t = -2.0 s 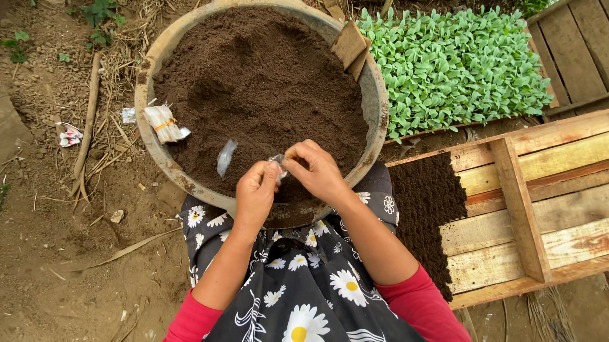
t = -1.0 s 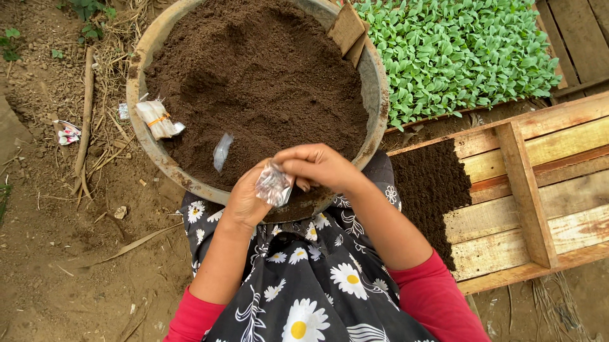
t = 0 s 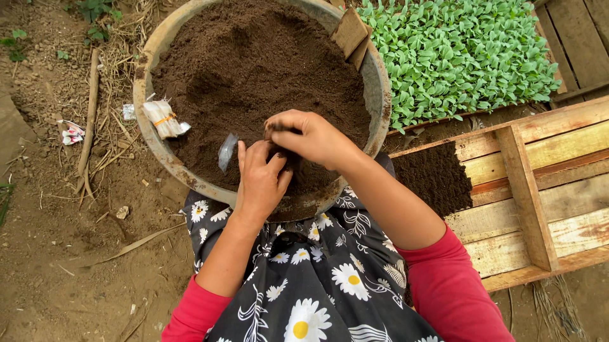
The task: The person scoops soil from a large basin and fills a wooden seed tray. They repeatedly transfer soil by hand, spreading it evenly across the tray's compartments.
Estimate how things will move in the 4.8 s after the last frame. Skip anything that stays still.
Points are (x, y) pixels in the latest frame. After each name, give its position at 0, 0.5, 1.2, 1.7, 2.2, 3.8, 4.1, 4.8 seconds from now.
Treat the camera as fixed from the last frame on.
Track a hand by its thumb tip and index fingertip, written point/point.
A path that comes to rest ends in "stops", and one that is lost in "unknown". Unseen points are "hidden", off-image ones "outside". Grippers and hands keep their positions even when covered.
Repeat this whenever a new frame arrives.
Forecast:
small clear plastic seedling bag: (278, 155) (268, 161) (267, 154) (277, 164) (309, 173) (454, 221) (453, 222) hidden
small clear plastic seedling bag: hidden hidden hidden hidden hidden hidden (267, 147) (270, 161)
left hand: (287, 161)/(285, 158) (256, 146)/(272, 149) (250, 140)/(265, 142) (261, 140)/(284, 148) (284, 148)/(296, 156) unknown
right hand: (277, 132)/(267, 130) (289, 125)/(289, 126) (282, 150)/(268, 134) (280, 160)/(270, 149) (319, 180)/(296, 164) (456, 229)/(452, 215) (458, 233)/(450, 216) (389, 134)/(391, 119)

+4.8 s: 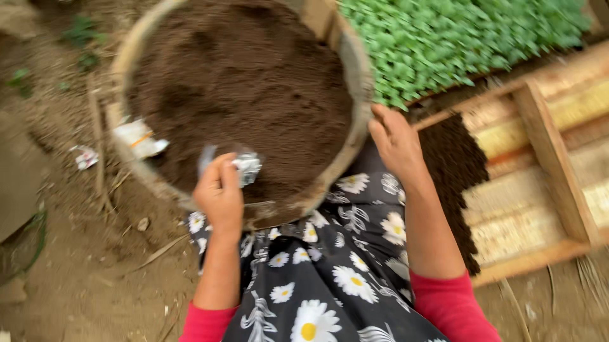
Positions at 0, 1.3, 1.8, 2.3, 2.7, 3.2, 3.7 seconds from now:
small clear plastic seedling bag: (245, 168) (262, 178) (246, 174) (213, 159) (258, 164) (255, 172) (248, 162)
left hand: (226, 165)/(234, 156) (252, 168)/(261, 157) (235, 168)/(235, 165) (231, 164)/(231, 167) (271, 176)/(263, 173) (243, 157)/(259, 152) (233, 152)/(250, 149)
right hand: (371, 125)/(374, 108) (267, 175)/(262, 167) (247, 124)/(246, 133) (229, 138)/(255, 131) (236, 132)/(232, 138) (243, 157)/(238, 153) (269, 171)/(261, 156)

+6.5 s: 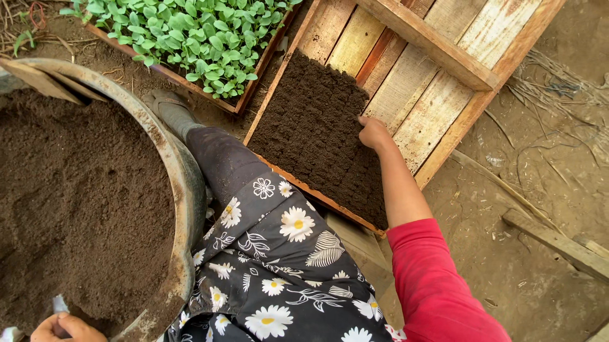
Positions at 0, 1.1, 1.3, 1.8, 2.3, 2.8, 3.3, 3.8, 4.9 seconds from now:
small clear plastic seedling bag: (60, 306) outside outside (36, 320) (60, 338) outside outside (66, 325) (56, 328)
small clear plastic seedling bag: hidden hidden hidden (64, 325) outside stops
left hand: (60, 315)/(60, 318) outside outside outside (49, 335)/(80, 333) outside/(49, 324) outside (78, 317)/(65, 319) (17, 341)/(47, 311)
right hand: (372, 139)/(358, 117) (104, 201)/(127, 176) (33, 312)/(65, 269) (40, 310)/(39, 308) (31, 337)/(45, 341) outside (72, 306)/(79, 279) outside (66, 328)/(53, 307)

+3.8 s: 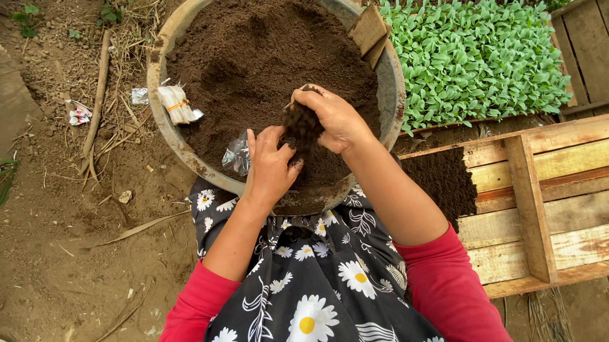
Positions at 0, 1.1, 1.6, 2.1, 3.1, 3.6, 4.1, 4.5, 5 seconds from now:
small clear plastic seedling bag: (289, 150) (272, 145) (277, 144) (307, 160) (485, 226) (468, 223) hidden hidden hidden
small clear plastic seedling bag: (238, 156) (238, 156) (238, 156) (238, 156) hidden hidden hidden (251, 139) (252, 136)
left hand: (299, 153)/(296, 147) (257, 129)/(276, 131) (265, 126)/(277, 132) (292, 126)/(313, 148) unknown
right hand: (295, 94)/(293, 101) (297, 152)/(294, 134) (296, 142)/(285, 120) (312, 169)/(294, 149) (477, 225)/(484, 222) (466, 230)/(468, 219) (475, 207)/(481, 197) (413, 132)/(406, 116) (198, 37)/(204, 37)

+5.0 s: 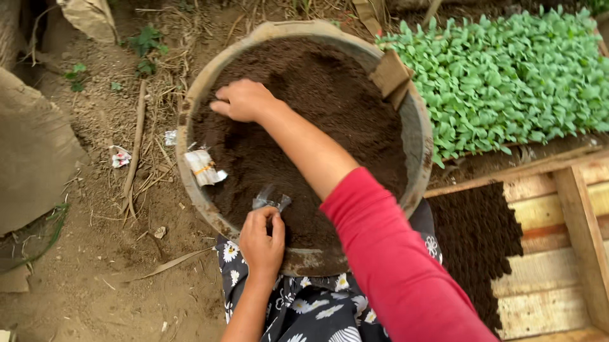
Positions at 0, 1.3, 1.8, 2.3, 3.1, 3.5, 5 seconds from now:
small clear plastic seedling bag: (270, 200) (328, 220) (322, 224) (305, 198) (306, 196) (292, 195) (336, 216)
left hand: (273, 215)/(275, 212) (322, 233)/(323, 242) (306, 219)/(330, 221) (304, 218)/(309, 215) (302, 211)/(303, 193) (282, 196)/(299, 194) (320, 205)/(347, 225)
right hand: (217, 109)/(223, 105) (328, 222)/(326, 233) (332, 226)/(322, 216) (317, 192)/(324, 180) (321, 205)/(315, 201) (312, 199)/(323, 180) (359, 248)/(335, 221)

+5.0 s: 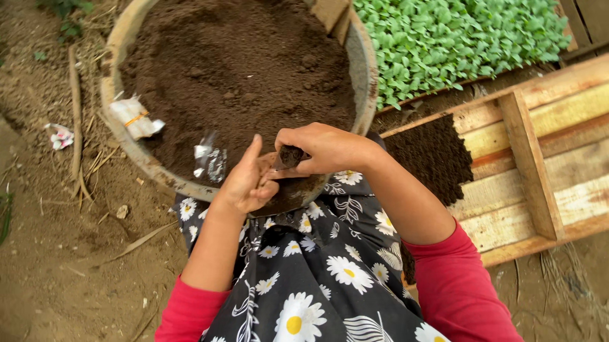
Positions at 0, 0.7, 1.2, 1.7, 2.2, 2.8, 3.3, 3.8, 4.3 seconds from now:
small clear plastic seedling bag: (288, 158) (487, 176) (473, 191) (471, 190) hidden hidden hidden hidden hidden
small clear plastic seedling bag: (210, 160) (176, 160) (153, 154) (205, 153) (243, 146) (251, 168) (248, 171) (260, 174) (217, 146)
left hand: (257, 134)/(290, 156) (174, 160)/(167, 174) (153, 165)/(146, 167) (194, 159)/(196, 156) (243, 152)/(247, 149) (238, 163)/(243, 158) (240, 166)/(251, 178) (234, 167)/(244, 168) (230, 157)/(232, 155)
right hand: (297, 170)/(272, 147) (480, 183)/(477, 171) (472, 197)/(471, 188) (475, 203)/(472, 185) (444, 148)/(444, 134) (274, 152)/(268, 136) (249, 161)/(251, 166) (244, 131)/(237, 137) (246, 107)/(250, 109)

